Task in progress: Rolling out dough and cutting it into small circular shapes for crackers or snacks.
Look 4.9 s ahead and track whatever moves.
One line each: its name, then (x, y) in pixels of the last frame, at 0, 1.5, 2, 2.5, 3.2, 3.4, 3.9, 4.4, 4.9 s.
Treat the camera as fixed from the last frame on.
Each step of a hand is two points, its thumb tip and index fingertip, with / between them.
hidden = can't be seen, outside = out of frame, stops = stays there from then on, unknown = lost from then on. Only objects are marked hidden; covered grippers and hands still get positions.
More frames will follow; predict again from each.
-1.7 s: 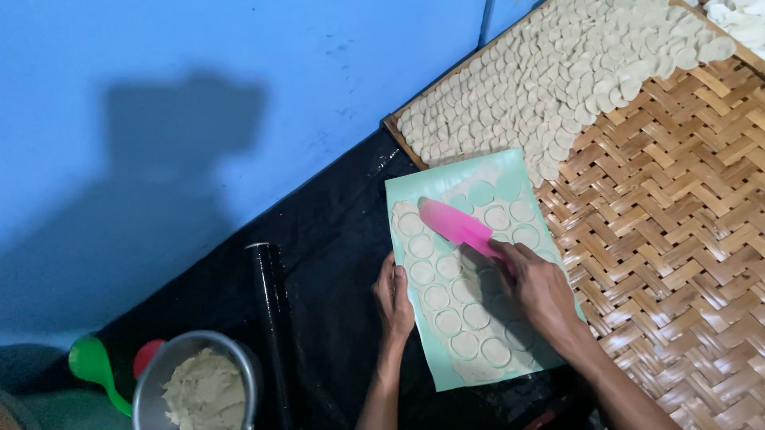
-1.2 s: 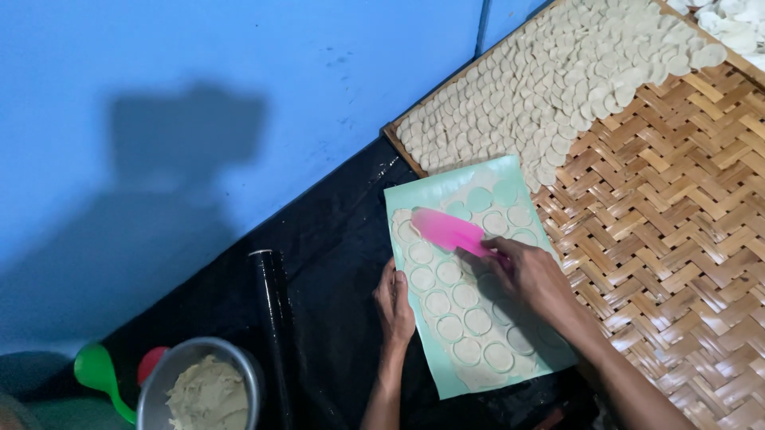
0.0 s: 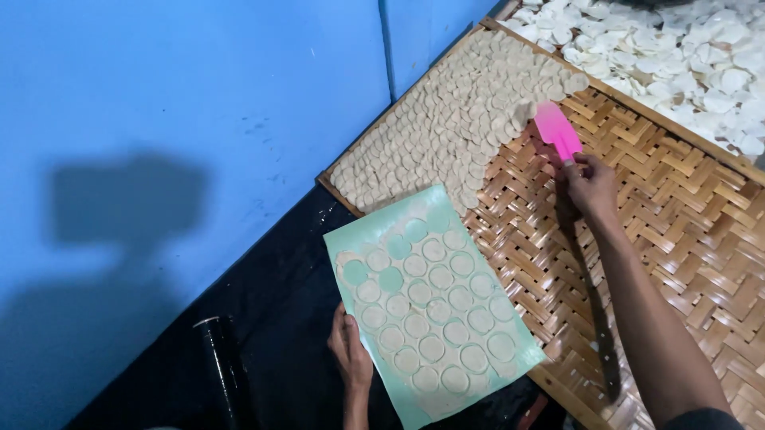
pink plastic spatula: (558, 133) (477, 254) (478, 252) (481, 248) (470, 251) (464, 252) (556, 140) (564, 121) (492, 225)
round dough piece: (434, 250) (434, 250) (434, 250) (434, 250) (430, 249) (422, 249) (527, 117) hidden hidden
right hand: (569, 163)/(572, 158) (506, 284)/(509, 267) (508, 281)/(511, 266) (511, 277)/(515, 263) (503, 278)/(504, 263) (499, 277)/(495, 264) (565, 176)/(569, 167) (572, 150)/(581, 141) (532, 255)/(528, 242)

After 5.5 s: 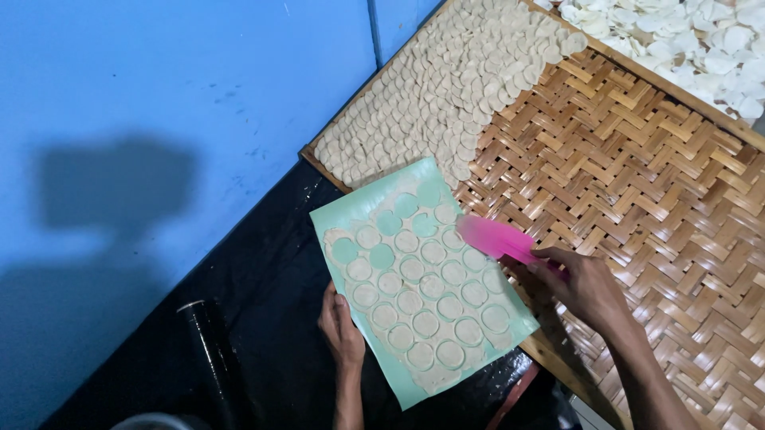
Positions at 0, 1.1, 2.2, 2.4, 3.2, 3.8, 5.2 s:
pink plastic spatula: (500, 240) (568, 91) (432, 242) (420, 256) (424, 251) (410, 252) (517, 148)
round dough piece: (454, 239) (543, 67) hidden hidden hidden hidden hidden
round dough piece: (359, 269) (359, 269) (359, 269) (359, 269) (359, 269) (359, 269) (484, 127)
right hand: (537, 266)/(537, 251) (573, 126)/(579, 122) (478, 275)/(473, 256) (463, 284)/(457, 265) (467, 290)/(463, 269) (449, 286)/(446, 268) (532, 183)/(539, 176)

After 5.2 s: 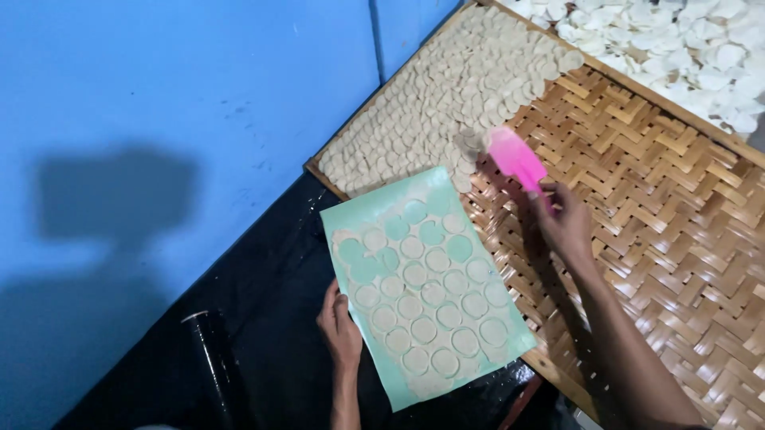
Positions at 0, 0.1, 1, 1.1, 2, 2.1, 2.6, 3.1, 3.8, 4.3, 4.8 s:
pink plastic spatula: (519, 160) (548, 135) (583, 93) (559, 115) (497, 229) (495, 234) (488, 231) (536, 163) (590, 75) (606, 72) (463, 237)
round dough piece: (485, 140) (517, 113) hidden hidden hidden hidden hidden hidden hidden hidden hidden
round dough piece: (453, 222) (453, 222) (453, 222) (453, 222) (453, 222) (453, 222) (447, 222) (505, 141) (563, 54) (565, 59) hidden
right hand: (534, 194)/(540, 188) (555, 170)/(566, 164) (593, 133)/(601, 120) (570, 161)/(576, 146) (520, 266)/(526, 251) (520, 264)/(525, 249) (513, 263)/(518, 252) (555, 203)/(551, 198) (592, 106)/(600, 105) (613, 115)/(618, 101) (497, 271)/(498, 253)

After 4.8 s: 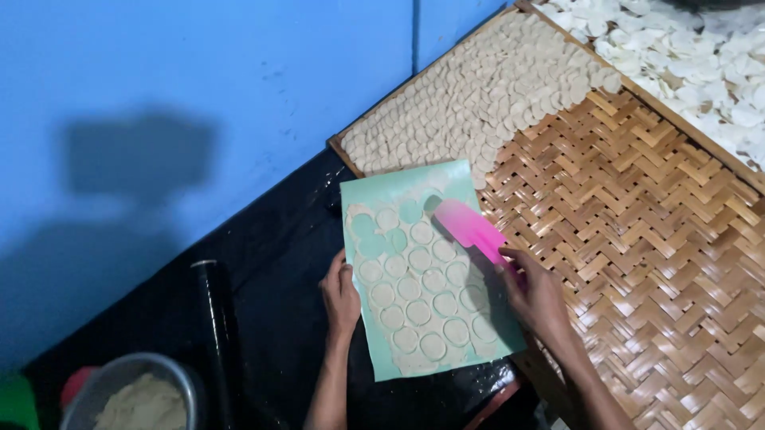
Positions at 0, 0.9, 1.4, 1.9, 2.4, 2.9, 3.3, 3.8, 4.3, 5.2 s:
pink plastic spatula: (472, 231) (488, 276) (480, 267) (481, 251) (537, 210) (615, 126) (618, 100) (589, 113) (455, 237) (454, 249)
round dough piece: (443, 248) (443, 248) (440, 250) (451, 223) (512, 182) (595, 100) (595, 75) hidden hidden hidden
right hand: (501, 267)/(504, 251) (509, 312)/(518, 294) (506, 298)/(510, 283) (504, 295)/(501, 288) (547, 257)/(549, 248) (613, 155)/(623, 156) (616, 130)/(626, 127) (590, 161)/(606, 139) (482, 283)/(485, 259) (479, 285)/(482, 267)

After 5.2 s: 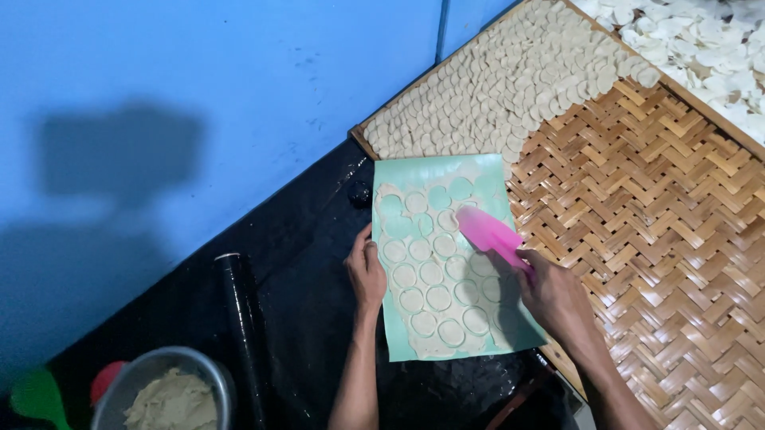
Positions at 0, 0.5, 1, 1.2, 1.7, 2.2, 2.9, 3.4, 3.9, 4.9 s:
pink plastic spatula: (491, 235) (488, 232) (494, 213) (565, 165) (634, 91) (641, 81) (615, 116) (616, 121) (620, 134) (503, 199)
round dough piece: (448, 220) (448, 217) (457, 194) (535, 137) (611, 62) (616, 61) hidden hidden hidden hidden
small crumpled dough scrap: hidden hidden hidden hidden hidden (606, 91) (606, 91) (606, 91) (606, 91) (470, 188)
right hand: (518, 271)/(520, 253) (512, 264)/(515, 248) (521, 254)/(518, 244) (577, 206)/(577, 196) (628, 123)/(641, 119) (648, 113)/(654, 101) (621, 143)/(629, 136) (632, 158)/(625, 151) (624, 165)/(637, 153) (534, 238)/(530, 217)

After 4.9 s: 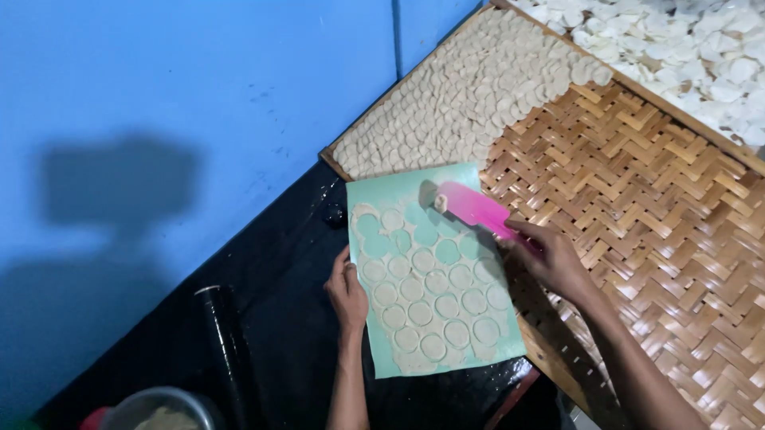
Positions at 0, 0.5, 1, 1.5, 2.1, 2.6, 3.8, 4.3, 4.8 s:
pink plastic spatula: (477, 209) (436, 238) (442, 225) (436, 226) (429, 228) (438, 225) (620, 97) (630, 109) (442, 240)
green sheet with cut dough: (432, 271) (434, 270) (435, 272) (436, 274) (435, 272) (433, 277) (424, 279) (423, 276) (421, 257)
round dough piece: (392, 220) (392, 220) (392, 220) (392, 220) (391, 221) (401, 211) (595, 73) (597, 71) hidden
right hand: (509, 246)/(504, 225) (475, 274)/(470, 252) (472, 260)/(468, 238) (466, 257)/(462, 234) (460, 259)/(457, 243) (472, 263)/(466, 248) (618, 126)/(631, 116) (634, 153)/(641, 133) (479, 278)/(476, 256)

